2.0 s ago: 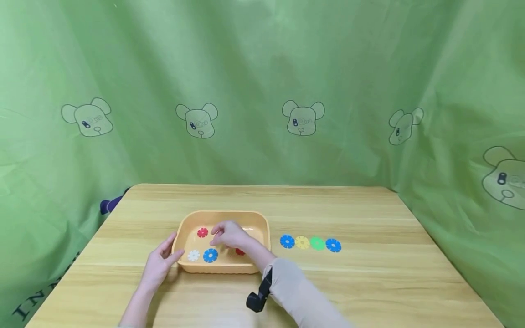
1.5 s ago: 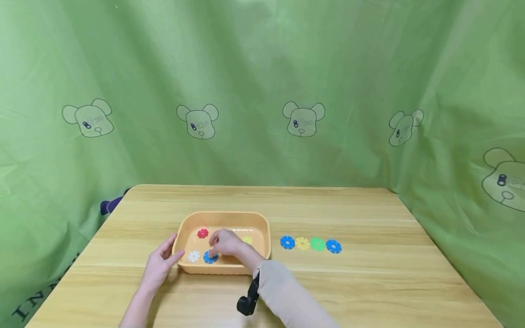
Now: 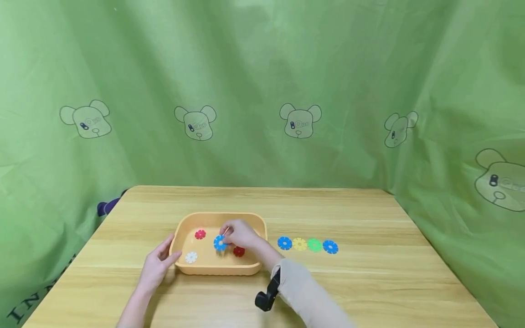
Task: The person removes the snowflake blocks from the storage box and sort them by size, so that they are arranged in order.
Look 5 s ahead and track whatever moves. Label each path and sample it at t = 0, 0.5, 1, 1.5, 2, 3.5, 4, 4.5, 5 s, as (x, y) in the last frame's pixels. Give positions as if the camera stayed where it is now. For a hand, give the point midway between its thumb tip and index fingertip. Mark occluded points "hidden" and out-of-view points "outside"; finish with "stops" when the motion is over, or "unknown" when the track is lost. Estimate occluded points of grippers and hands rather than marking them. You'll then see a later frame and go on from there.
blue snowflake block: (221, 243) (243, 223) (280, 223) (316, 229) (341, 239) (345, 247) stops
right hand: (235, 238) (258, 219) (294, 218) (328, 225) (355, 233) (354, 228) (322, 217) (282, 215) (252, 224)

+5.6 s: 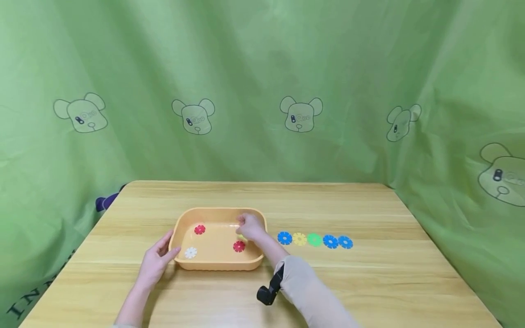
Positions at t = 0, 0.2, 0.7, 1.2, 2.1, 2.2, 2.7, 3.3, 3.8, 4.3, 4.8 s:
small yellow snowflake block: (242, 237) (241, 237) (237, 238) (236, 239) (236, 226) (239, 222) (263, 216) (308, 219) (341, 231) (362, 239) (359, 242)
right hand: (251, 226) (255, 230) (253, 238) (252, 238) (249, 222) (253, 219) (275, 211) (320, 214) (352, 226) (374, 237) (374, 240)

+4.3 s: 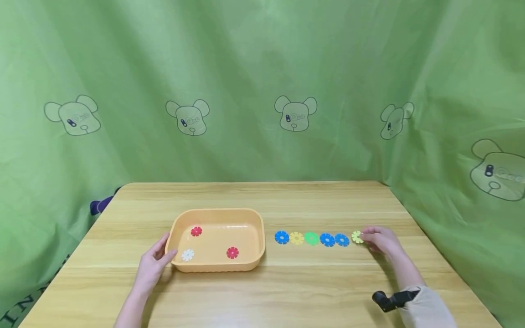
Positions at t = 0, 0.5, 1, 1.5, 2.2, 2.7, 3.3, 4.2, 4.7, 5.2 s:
right hand: (370, 234) (370, 237) (370, 236) (364, 226) (322, 206) (279, 209) (243, 232) (245, 252) (245, 251) (243, 241)

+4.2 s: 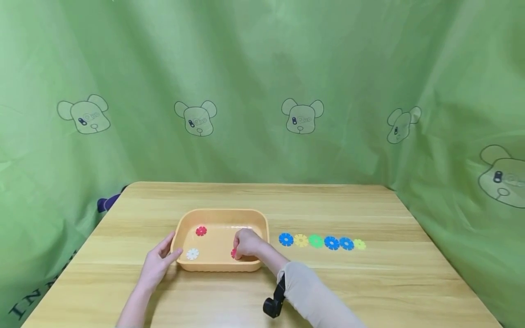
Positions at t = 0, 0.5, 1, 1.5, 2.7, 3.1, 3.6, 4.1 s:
red snowflake block: (235, 253) (235, 253) (234, 246) (243, 231) (329, 231) (360, 238) (375, 243) (373, 244)
right hand: (250, 253) (250, 252) (248, 241) (257, 225) (340, 225) (370, 232) (387, 239) (387, 241)

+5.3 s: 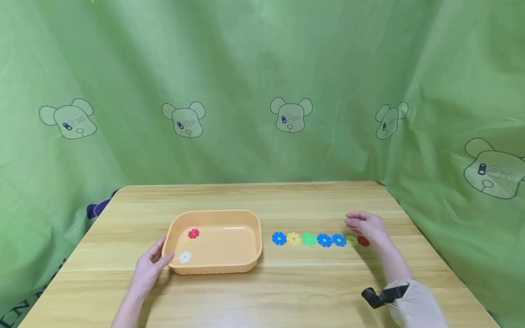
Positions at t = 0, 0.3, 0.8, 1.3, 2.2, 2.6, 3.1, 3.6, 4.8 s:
white snowflake block: (185, 257) (185, 257) (185, 257) (185, 257) (185, 257) (184, 258) (184, 258) (190, 256) (234, 229)
right hand: (356, 216) (335, 212) (292, 214) (250, 220) (201, 242) (200, 250) (201, 256) (207, 251) (250, 225)

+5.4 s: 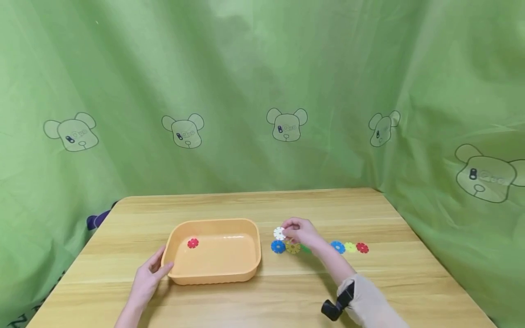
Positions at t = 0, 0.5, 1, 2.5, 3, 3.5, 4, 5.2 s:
white snowflake block: (280, 233) (318, 236) (352, 236) (374, 246) stops
right hand: (294, 230) (330, 232) (365, 233) (390, 243) (384, 236) (350, 224) (305, 216) (212, 227)

